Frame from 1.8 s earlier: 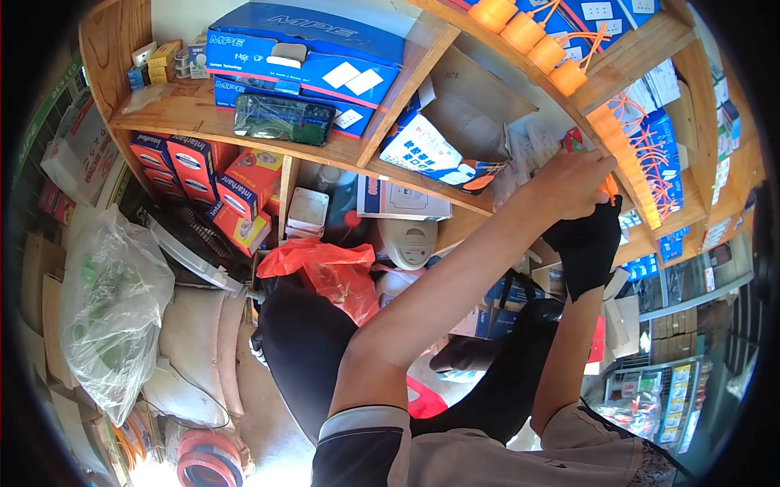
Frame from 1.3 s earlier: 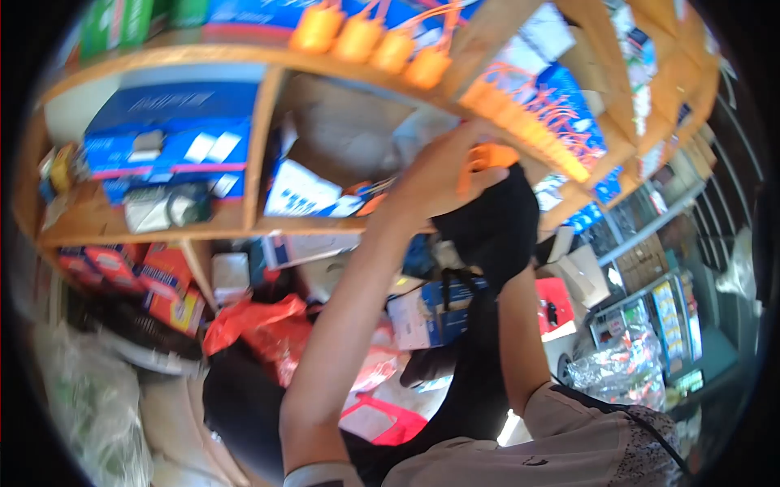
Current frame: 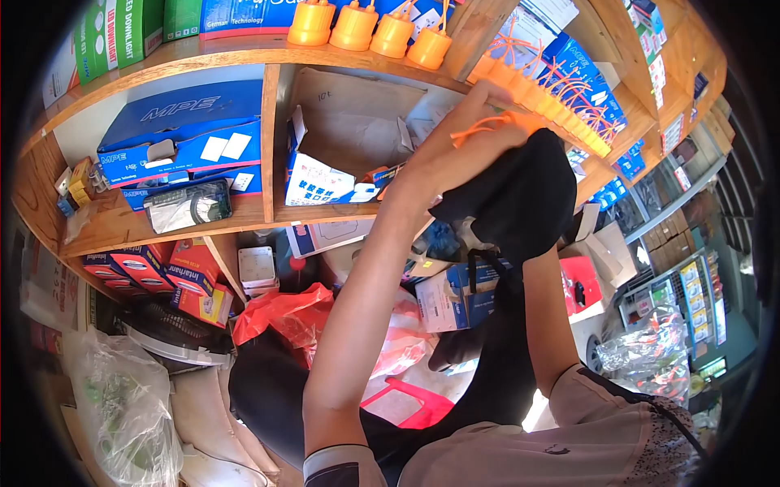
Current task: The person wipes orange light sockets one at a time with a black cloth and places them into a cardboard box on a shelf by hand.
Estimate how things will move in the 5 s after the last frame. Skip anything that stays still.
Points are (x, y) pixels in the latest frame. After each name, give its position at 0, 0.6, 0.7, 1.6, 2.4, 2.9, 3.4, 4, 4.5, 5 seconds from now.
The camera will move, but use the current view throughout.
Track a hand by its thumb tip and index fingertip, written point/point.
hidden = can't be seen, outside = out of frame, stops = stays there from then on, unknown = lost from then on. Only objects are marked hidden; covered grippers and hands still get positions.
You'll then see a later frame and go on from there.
black cloth: (518, 197) (527, 198) (528, 197) (542, 200) (530, 207) (536, 224) (538, 228) (540, 217) (531, 212) (520, 222)
orange light socket: (524, 124) (517, 140) (517, 134) (537, 132) (531, 111) (554, 170) (536, 181) (521, 180) (512, 183) (493, 184)
left hand: (526, 117)/(510, 113) (537, 123)/(516, 143) (546, 125)/(527, 150) (556, 133)/(522, 132) (539, 124)/(515, 99) (442, 52)/(454, 68) (368, 431)/(299, 259) (535, 186)/(527, 167) (510, 196)/(499, 173) (495, 208)/(491, 187)
right hand: (480, 164)/(502, 145) (507, 176)/(522, 159) (504, 162)/(518, 147) (507, 146)/(528, 123) (487, 163)/(512, 128) (524, 192)/(527, 174) (522, 205)/(527, 183) (525, 209)/(524, 197) (515, 201)/(517, 177) (499, 214)/(499, 193)

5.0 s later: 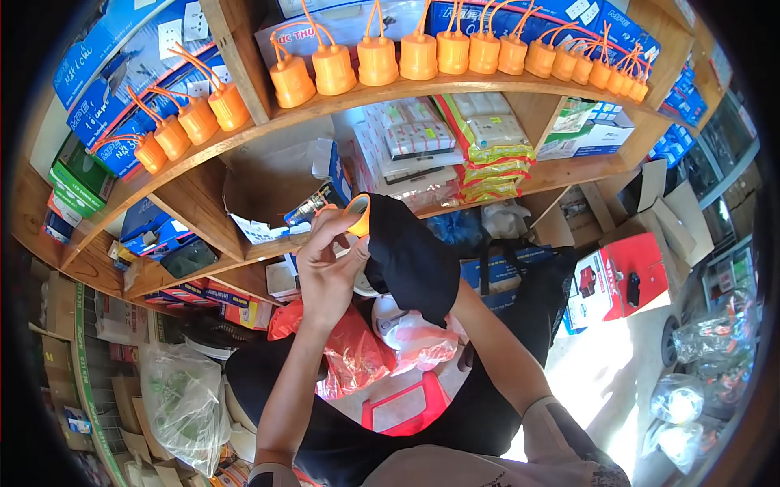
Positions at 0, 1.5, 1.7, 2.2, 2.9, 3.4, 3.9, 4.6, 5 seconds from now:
black cloth: (411, 258) (394, 264) (392, 273) (404, 268) (403, 260) (400, 267) (382, 286) (426, 258) (435, 255)
orange light socket: (358, 215) (335, 216) (348, 216) (316, 232) (235, 228) (342, 224) (345, 243) (413, 202) (427, 208)
left hand: (374, 243)/(360, 218) (330, 217)/(331, 209) (349, 227)/(338, 200) (329, 222)/(325, 206) (244, 200)/(253, 195) (357, 229)/(347, 205) (317, 232)/(325, 227) (393, 277)/(402, 276) (400, 287)/(404, 306)
right hand: (369, 254)/(364, 227) (349, 249)/(346, 224) (360, 267)/(357, 232) (383, 299)/(358, 241) (360, 269)/(347, 248) (367, 264)/(362, 253) (339, 287)/(329, 264) (419, 210)/(411, 197) (417, 214)/(416, 205)

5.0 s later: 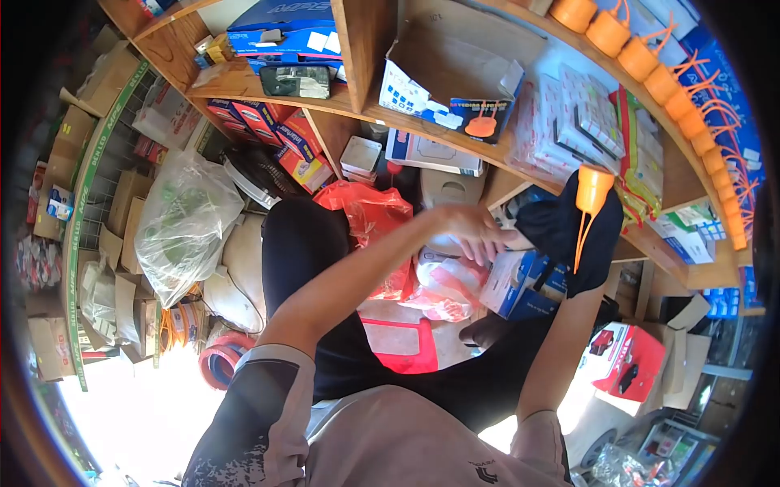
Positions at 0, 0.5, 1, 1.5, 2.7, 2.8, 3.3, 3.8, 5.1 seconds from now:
black cloth: (573, 231) (558, 186) (536, 202) (535, 200) (570, 211) (563, 217) (532, 229) (533, 231) (559, 224)
orange light socket: (594, 190) (605, 172) (558, 149) hidden (537, 170) (536, 168) (530, 145) (524, 128) (532, 170)
left hand: (508, 235)/(494, 254) (500, 140)/(532, 120) (534, 160)/(526, 122) (521, 162)/(528, 142) (513, 128)/(516, 128) (533, 143)/(523, 148) (560, 171)/(550, 140) (544, 112)/(547, 121) (539, 189)/(545, 160)
right hand: (584, 188)/(585, 181) (584, 179)/(593, 160) (499, 185)/(511, 152) (511, 173)/(529, 153) (544, 194)/(562, 170) (544, 186)/(563, 161) (501, 207)/(525, 167) (509, 210)/(517, 182) (528, 217)/(540, 160)

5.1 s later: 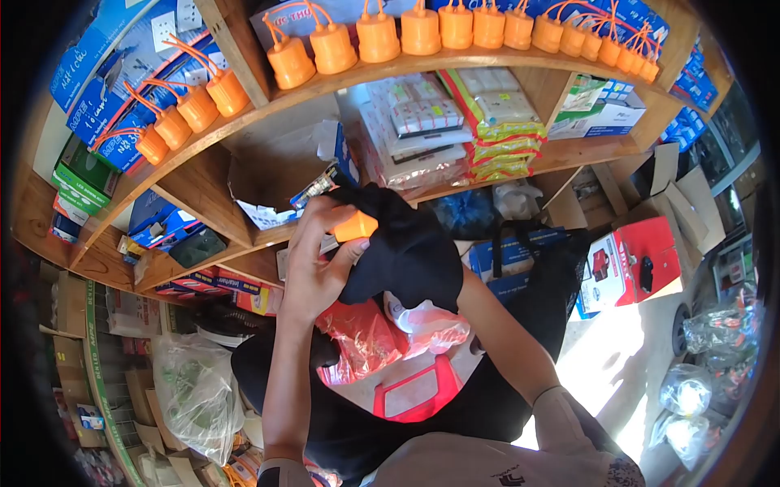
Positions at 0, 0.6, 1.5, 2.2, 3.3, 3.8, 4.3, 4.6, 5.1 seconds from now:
black cloth: (405, 253) (408, 244) (458, 243) (446, 258) (418, 271) (404, 243) (388, 281) (386, 277) (395, 282)
orange light socket: (355, 226) (363, 216) (128, 166) (137, 162) stops
orange light socket: hidden hidden hidden hidden (311, 156) (355, 168) (349, 236) (349, 238) (355, 276)
left hand: (369, 238)/(352, 214) (362, 237)/(362, 219) (125, 158)/(111, 149) (211, 185)/(208, 172) (310, 167)/(302, 140) (359, 199)/(351, 157) (349, 262)/(356, 222) (353, 252)/(342, 225) (348, 269)/(345, 258)
right hand: (367, 272)/(350, 216) (369, 239)/(374, 231) (441, 236)/(433, 221) (453, 239)/(451, 241) (403, 289)/(387, 282) (362, 216)/(361, 174) (349, 277)/(345, 252) (352, 283)/(353, 261) (369, 311)/(357, 293)

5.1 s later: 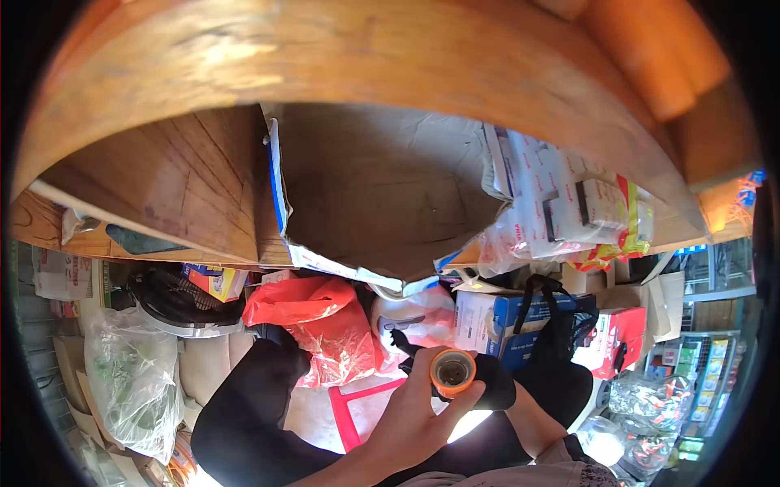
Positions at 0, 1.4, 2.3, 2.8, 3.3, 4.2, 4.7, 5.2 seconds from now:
black cloth: (490, 380) (591, 392) (508, 426) (488, 435) (539, 445) (517, 454) (514, 433) (575, 408)
orange light socket: (452, 373) hidden (541, 409) (455, 453) (495, 481) (564, 486) (574, 480) (390, 480)
right hand: (445, 403)/(431, 379) (570, 402)/(574, 372) (482, 432)/(484, 418) (461, 444)/(464, 434) (496, 457)/(509, 445) (489, 462)/(497, 434) (472, 435)/(485, 413) (550, 412)/(561, 401)

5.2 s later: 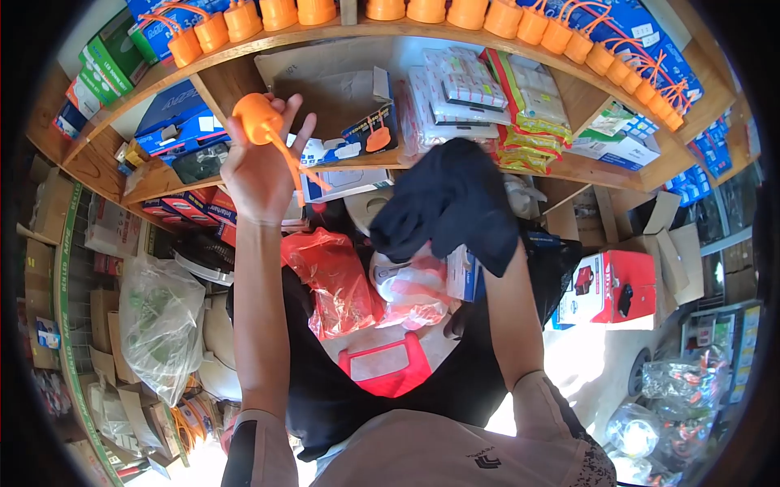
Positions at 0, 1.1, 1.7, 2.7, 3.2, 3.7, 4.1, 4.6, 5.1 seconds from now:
black cloth: (448, 205) (438, 189) (418, 194) (423, 221) (434, 208) (415, 216) (438, 204) (427, 208) (427, 207)
orange light socket: (258, 118) (422, 134) (373, 153) (384, 152) (383, 161) (370, 155) (293, 119) (377, 145) (375, 140)
left hand: (230, 124)/(274, 96) (384, 154)/(400, 137) (346, 146)/(355, 131) (390, 157)/(399, 124) (394, 177)/(387, 134) (355, 159)/(388, 138) (272, 113)/(307, 103) (403, 148)/(390, 133) (376, 153)/(385, 130)
right hand: (417, 201)/(415, 182) (409, 169)/(421, 140) (391, 179)/(396, 145) (390, 183)/(370, 157) (404, 188)/(395, 173) (389, 167)/(368, 163) (397, 188)/(398, 173) (386, 196)/(386, 183) (391, 176)/(400, 173)

